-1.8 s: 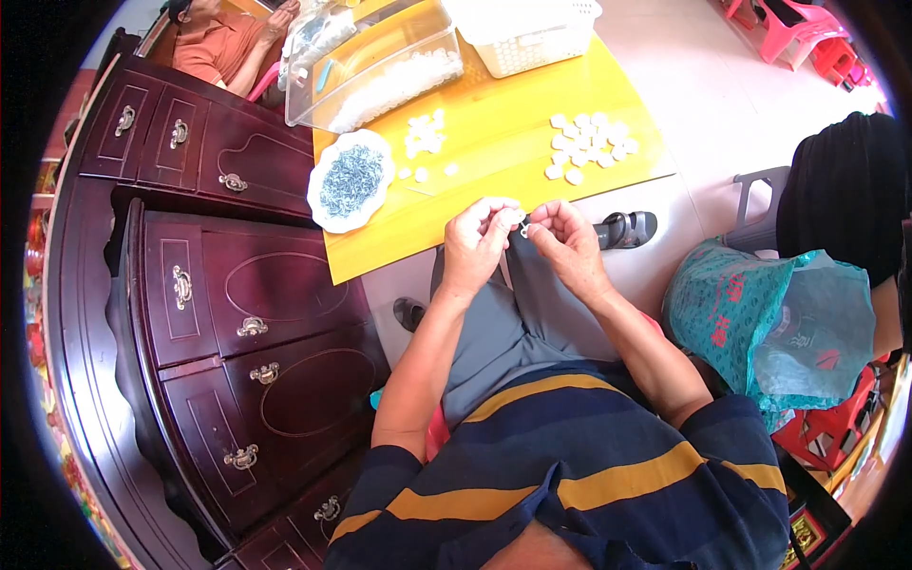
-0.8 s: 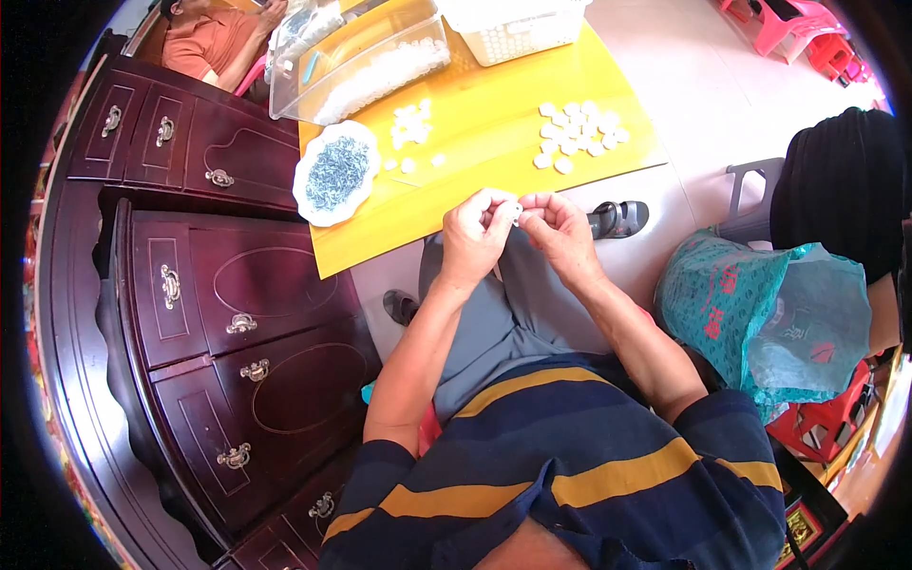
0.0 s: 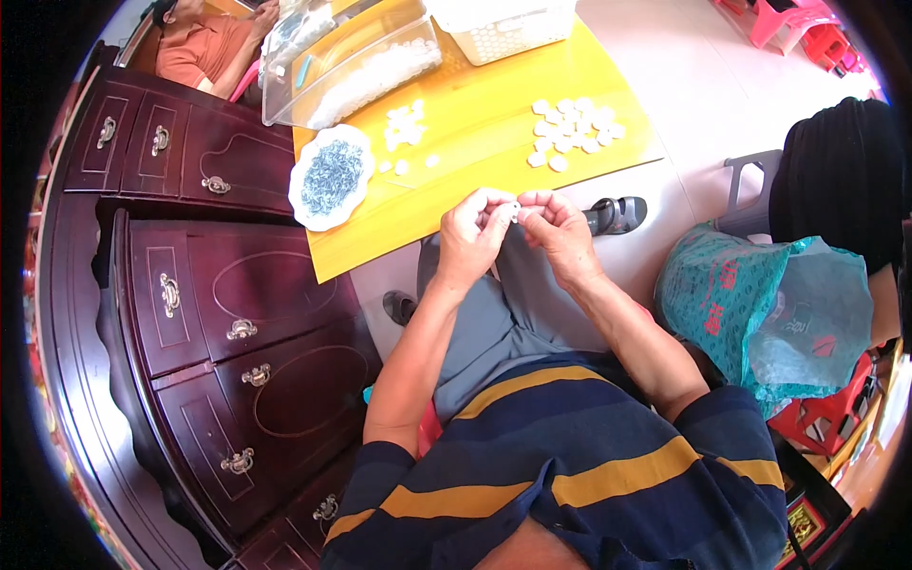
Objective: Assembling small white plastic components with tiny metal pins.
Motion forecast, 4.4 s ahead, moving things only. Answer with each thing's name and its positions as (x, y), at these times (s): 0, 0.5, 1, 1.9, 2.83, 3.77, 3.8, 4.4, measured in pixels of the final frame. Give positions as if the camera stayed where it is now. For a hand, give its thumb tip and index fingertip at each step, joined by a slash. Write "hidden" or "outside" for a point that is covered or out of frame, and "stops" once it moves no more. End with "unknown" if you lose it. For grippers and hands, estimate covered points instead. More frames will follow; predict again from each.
left hand: (509, 208)/(508, 206) (518, 222)/(510, 203) (519, 226)/(515, 205) (520, 226)/(512, 212) (512, 153)/(509, 155) (431, 150)/(426, 129) (432, 150)/(427, 130) (491, 182)/(482, 171)

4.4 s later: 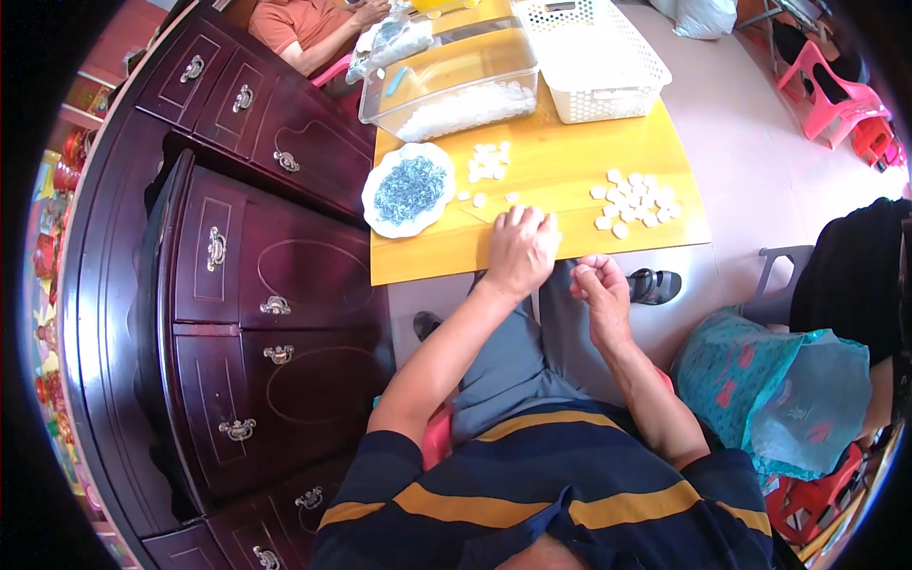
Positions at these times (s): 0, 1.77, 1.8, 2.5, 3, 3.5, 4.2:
left hand: (557, 233)/(551, 221) (527, 281)/(527, 284) (527, 281)/(526, 284) (514, 277)/(511, 282) (518, 282)/(517, 282) (515, 286)/(516, 292) (511, 278)/(511, 282)
right hand: (580, 267)/(581, 263) (540, 284)/(545, 284) (539, 284)/(544, 285) (527, 282)/(533, 284) (532, 278)/(534, 281) (534, 234)/(540, 241) (528, 181)/(530, 178)

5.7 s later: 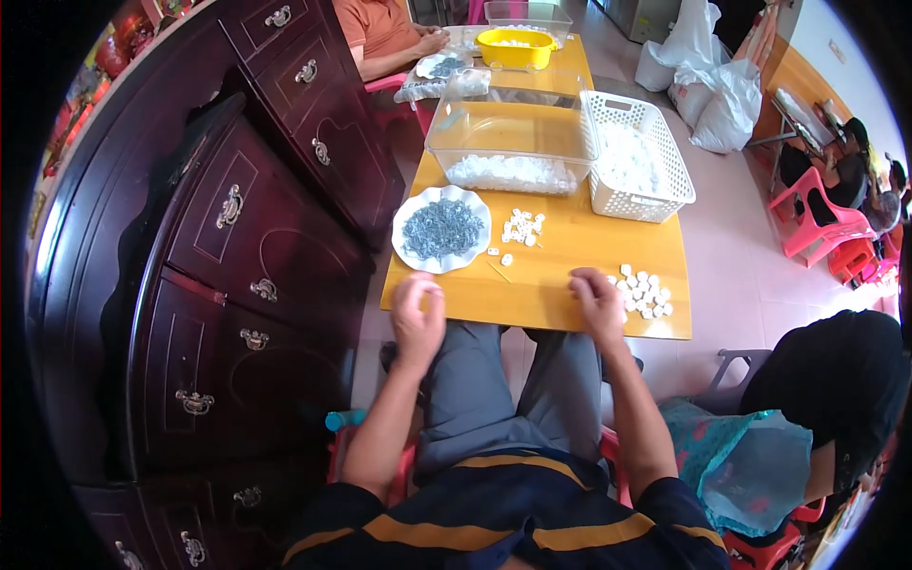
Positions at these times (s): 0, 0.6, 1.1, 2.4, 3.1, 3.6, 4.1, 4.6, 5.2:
left hand: (436, 291)/(434, 292) (390, 268)/(391, 271) (384, 284)/(388, 286) (532, 298)/(531, 296) (535, 298)/(536, 294) (526, 302)/(525, 297) (541, 298)/(541, 293) (563, 302)/(562, 301) (563, 305)/(562, 303)
right hand: (579, 280)/(578, 274) (687, 269)/(681, 273) (693, 271)/(687, 277) (581, 299)/(576, 285) (579, 305)/(579, 303) stops

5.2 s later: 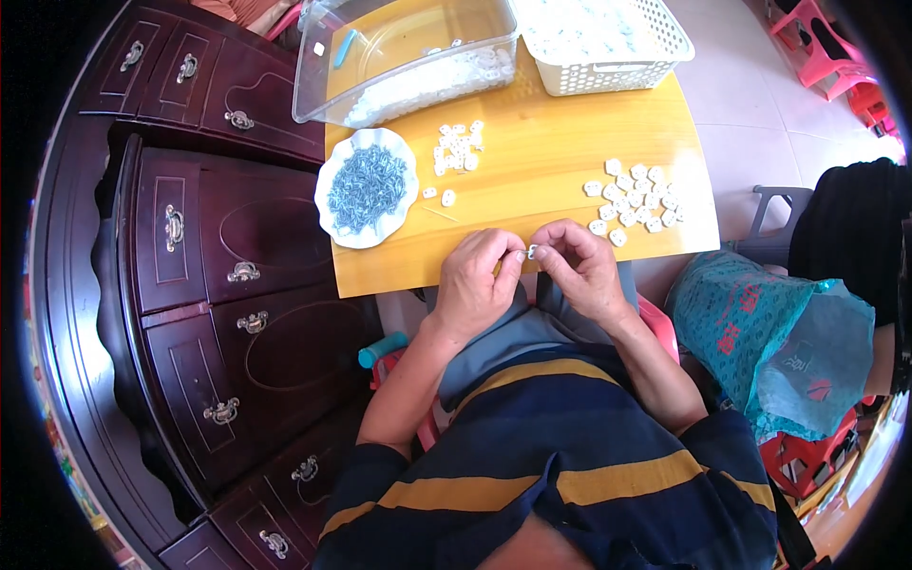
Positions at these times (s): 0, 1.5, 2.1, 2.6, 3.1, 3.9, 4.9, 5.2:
white plastic housing with holes: (447, 198) (447, 198) (447, 198) (456, 198) (465, 199) (511, 232) (521, 238) (521, 238)
left hand: (519, 253)/(516, 252) (521, 251)/(520, 250) (454, 221)/(450, 209) (452, 199)/(445, 194) (466, 205)/(458, 199) (501, 229)/(509, 218) (513, 232)/(520, 223) (514, 232)/(521, 224)

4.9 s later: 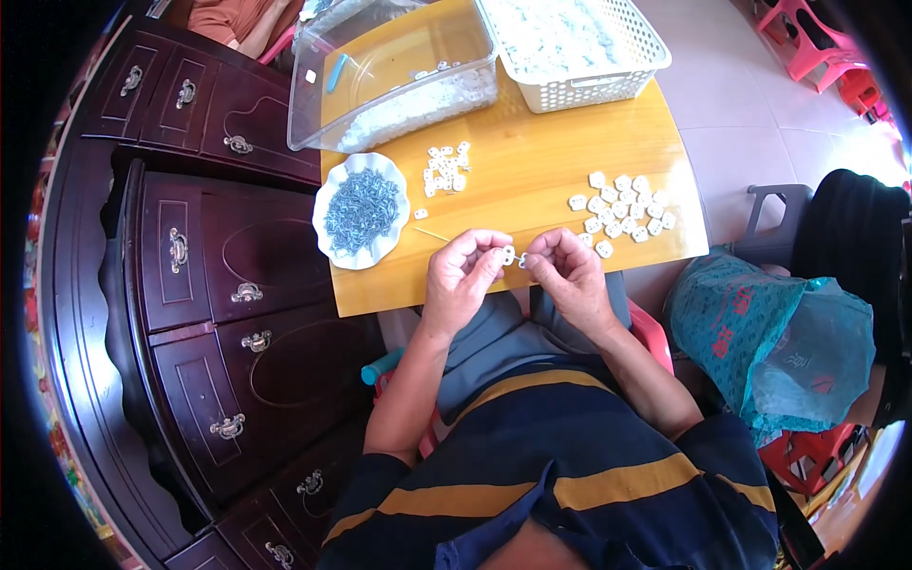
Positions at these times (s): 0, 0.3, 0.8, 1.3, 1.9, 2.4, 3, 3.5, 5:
left hand: (500, 250)/(506, 241) (501, 250)/(508, 241) (500, 253)/(507, 246) (508, 259)/(514, 252) (516, 261)/(518, 244) (527, 273)/(521, 243) (525, 275)/(521, 247) (525, 271)/(523, 248) (491, 233)/(472, 207)

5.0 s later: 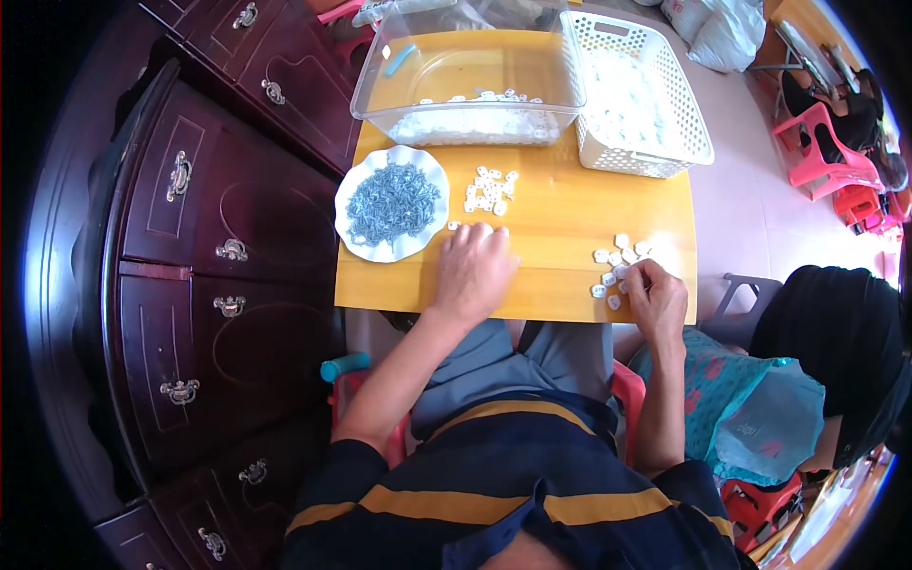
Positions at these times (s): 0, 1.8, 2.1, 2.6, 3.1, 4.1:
small white plastic insert: (453, 225) hidden (536, 284) (537, 280) (533, 284) (544, 276)
left hand: (513, 262)/(503, 233) (527, 287)/(524, 283) (531, 283)/(529, 282) (527, 275)/(527, 273) (525, 276)/(525, 276) (502, 243)/(503, 227)
right hand: (635, 270)/(637, 274) (534, 282)/(540, 282) (543, 286)/(543, 282) (546, 279)/(542, 275) (541, 284)/(541, 277) (552, 275)/(549, 268)

